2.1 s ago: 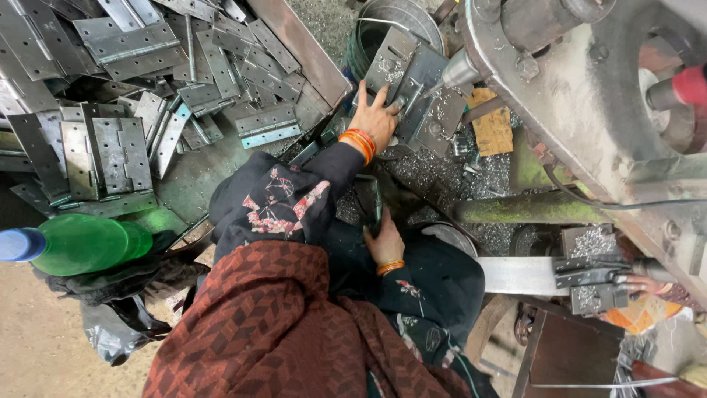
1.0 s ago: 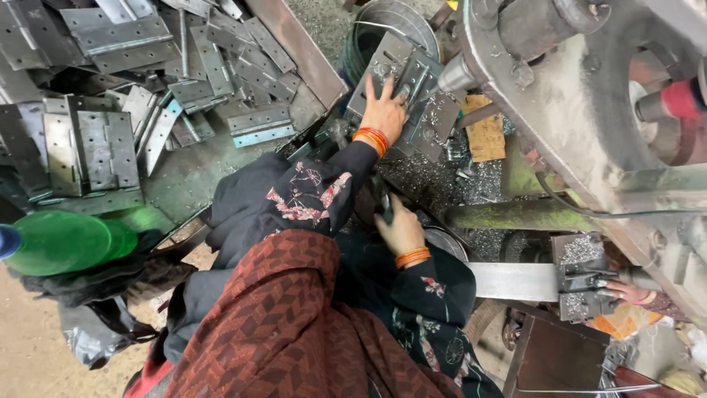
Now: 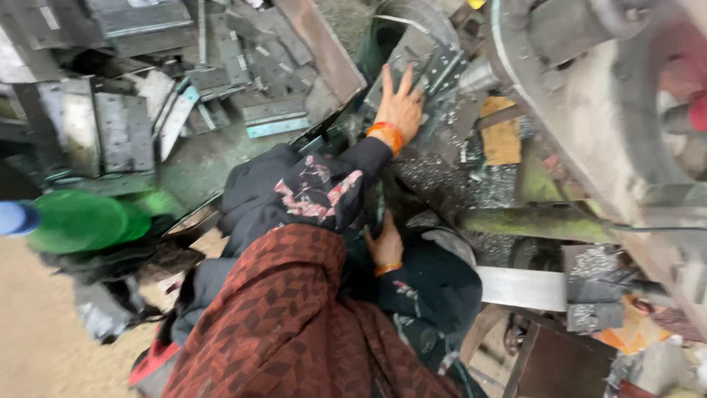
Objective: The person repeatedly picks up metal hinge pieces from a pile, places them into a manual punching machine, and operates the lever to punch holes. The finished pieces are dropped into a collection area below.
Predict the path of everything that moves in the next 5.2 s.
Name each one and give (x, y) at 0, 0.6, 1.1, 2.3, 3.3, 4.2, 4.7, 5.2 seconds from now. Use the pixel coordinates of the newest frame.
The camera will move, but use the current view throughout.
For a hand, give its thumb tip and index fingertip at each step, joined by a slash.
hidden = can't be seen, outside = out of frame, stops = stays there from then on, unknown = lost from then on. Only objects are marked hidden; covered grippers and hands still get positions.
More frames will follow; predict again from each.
bent metal lever handle: (378, 201) (376, 171) (379, 171) (388, 194) (388, 185) (377, 193) (371, 195) (382, 191)
steel butt hinge: (275, 116) (272, 115) (267, 114) (424, 111) (431, 74) (422, 86) stops
left hand: (420, 110)/(418, 97) (268, 118)/(265, 102) (262, 124)/(253, 98) (414, 158)/(415, 133) (398, 137)/(408, 126) (400, 124)/(396, 117) (402, 119)/(398, 111) (410, 112)/(405, 106)
right hand: (363, 224)/(387, 205) (380, 211)/(399, 186) (380, 213)/(400, 186) (377, 217)/(399, 192) (381, 217)/(400, 191) (367, 220)/(389, 196) (361, 222)/(382, 201) (376, 218)/(394, 195)

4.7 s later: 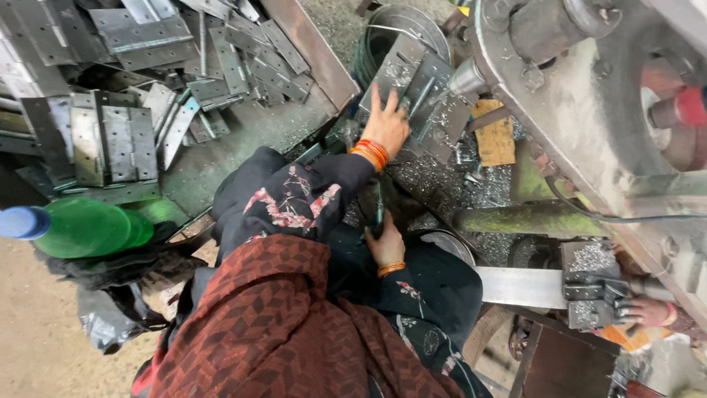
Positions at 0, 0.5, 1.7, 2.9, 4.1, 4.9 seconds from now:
bent metal lever handle: (376, 201) (386, 196) (387, 191) (390, 200) (392, 205) (394, 196)
steel butt hinge: (424, 91) (425, 94) (426, 79) (410, 130) (462, 129) (424, 98)
left hand: (405, 127)/(400, 119) (411, 120)/(407, 115) (407, 111)/(411, 95) (391, 164)/(387, 157) (424, 117)/(431, 106) (399, 153)/(396, 136)
right hand: (366, 228)/(386, 207) (380, 224)/(398, 201) (380, 222)/(398, 198) (382, 226)/(399, 205) (474, 160)/(485, 156) (392, 217)/(409, 189)

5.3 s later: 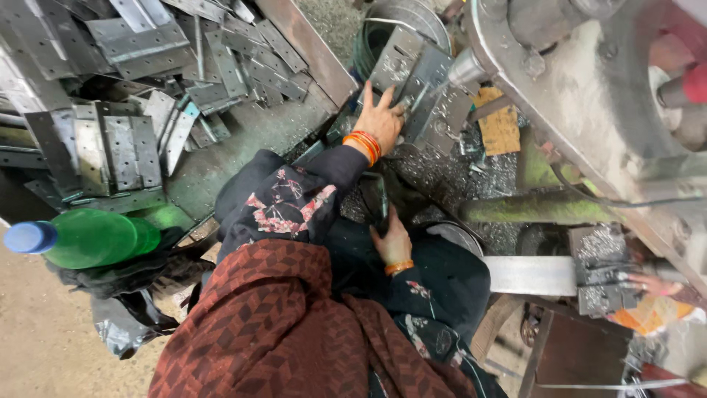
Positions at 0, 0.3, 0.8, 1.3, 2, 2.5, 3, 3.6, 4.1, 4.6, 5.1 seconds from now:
bent metal lever handle: (380, 197) (387, 189) (382, 196) (377, 194) (388, 187) (385, 185) (373, 196) (377, 166) (374, 158) (376, 162) (377, 164)
steel butt hinge: (422, 88) (418, 88) (424, 82) (418, 78) (424, 73) (424, 73) (418, 61) hidden hidden hidden hidden
left hand: (395, 134)/(397, 120) (394, 127)/(391, 120) (402, 119)/(401, 108) (408, 105)/(403, 98) (398, 107)/(402, 99) (408, 121)/(406, 106) (405, 102)/(406, 85) (325, 101)/(319, 84) (236, 72)/(232, 66) (234, 94)/(233, 88) (247, 153)/(246, 139)
right hand: (370, 229)/(391, 204) (380, 219)/(398, 193) (368, 227)/(389, 202) (370, 220)/(390, 194) (380, 218)/(400, 189) (377, 218)/(398, 189) (363, 228)/(386, 200) (391, 205)/(403, 180) stops

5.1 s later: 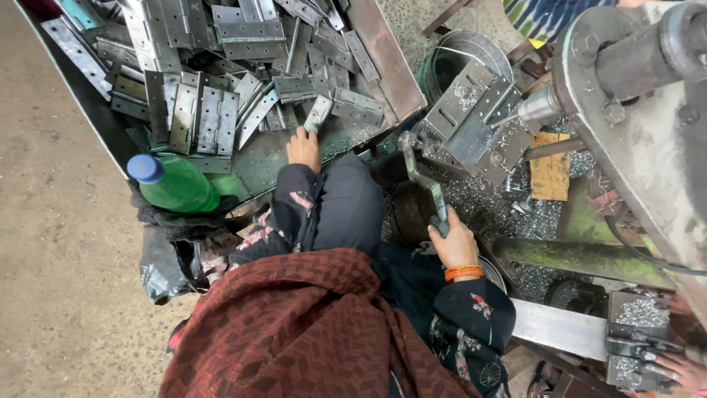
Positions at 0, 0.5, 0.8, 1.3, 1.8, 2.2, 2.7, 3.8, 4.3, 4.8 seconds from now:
bent metal lever handle: (431, 184) (431, 186) (430, 186) (430, 185) (434, 191) (438, 207) (438, 208) (418, 215) (431, 208) (432, 208)
steel butt hinge: (318, 113) (323, 115) (322, 116) (324, 114) (353, 108) (476, 134) (483, 132) (494, 101) (487, 115) (491, 113)
left hand: (310, 148)/(312, 136) (312, 146)/(314, 131) (312, 149)/(315, 134) (313, 157)/(323, 134) (347, 110)/(330, 87) (448, 183)/(459, 166) (451, 172)/(470, 164) (463, 149)/(459, 145) (472, 139)/(468, 135) (462, 151)/(467, 136)
right hand: (430, 227)/(449, 204) (430, 228)/(449, 206) (429, 228)/(449, 205) (429, 227)/(449, 204) (428, 230)/(448, 208) (427, 232)/(447, 209) (425, 238)/(450, 210) (401, 244)/(430, 221) (421, 232)/(443, 209) (419, 237)/(443, 212)

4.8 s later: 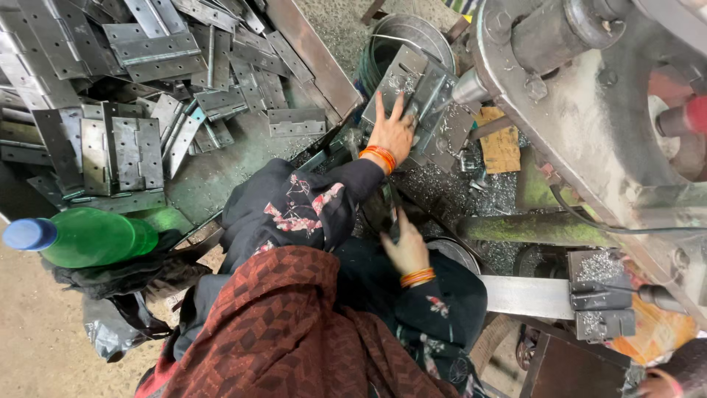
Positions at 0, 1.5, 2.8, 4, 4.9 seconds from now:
steel butt hinge: (429, 97) (416, 136) (424, 109) (425, 100) (424, 96)
left hand: (407, 140)/(410, 124) (403, 162)/(405, 153) (398, 150)/(401, 137) (402, 135)/(402, 128) (414, 131)/(411, 114)
right hand: (382, 236)/(401, 206) (386, 234)/(404, 205) (398, 217)/(415, 192) (373, 237)/(394, 214) (385, 228)/(402, 204)

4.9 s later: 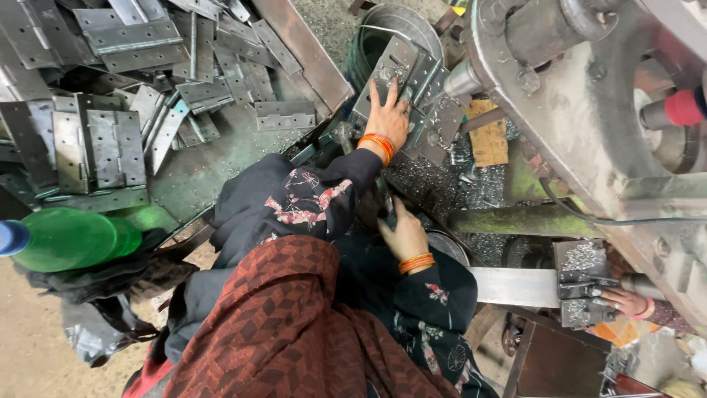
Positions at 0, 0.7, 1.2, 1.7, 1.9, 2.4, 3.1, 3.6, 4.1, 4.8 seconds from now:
bent metal lever handle: (383, 195) (387, 199) (379, 199) (376, 171) (377, 171) (382, 181) (389, 194) (374, 201) (374, 208) (378, 200)
steel butt hinge: (421, 86) (427, 81) (402, 65) hidden hidden hidden hidden hidden hidden hidden
steel butt hinge: (285, 115) (285, 115) (285, 115) (297, 111) (295, 114) (337, 69) (425, 95) (433, 75) (426, 77) (423, 86)
left hand: (410, 122)/(407, 104) (407, 114)/(406, 99) (394, 110)/(391, 90) (282, 111)/(290, 95) (274, 115)/(281, 100) (330, 80)/(318, 50) (398, 159)/(403, 145) (401, 141)/(402, 128) (398, 131)/(395, 126) (406, 118)/(405, 113)
right hand: (380, 222)/(397, 197) (379, 227)/(398, 198) (368, 230)/(390, 203) (382, 214)/(397, 188) (381, 215)/(395, 188) (382, 221)/(397, 194) (381, 225)/(398, 194) (362, 236)/(386, 208) (365, 238)/(387, 208) (369, 227)/(389, 200)

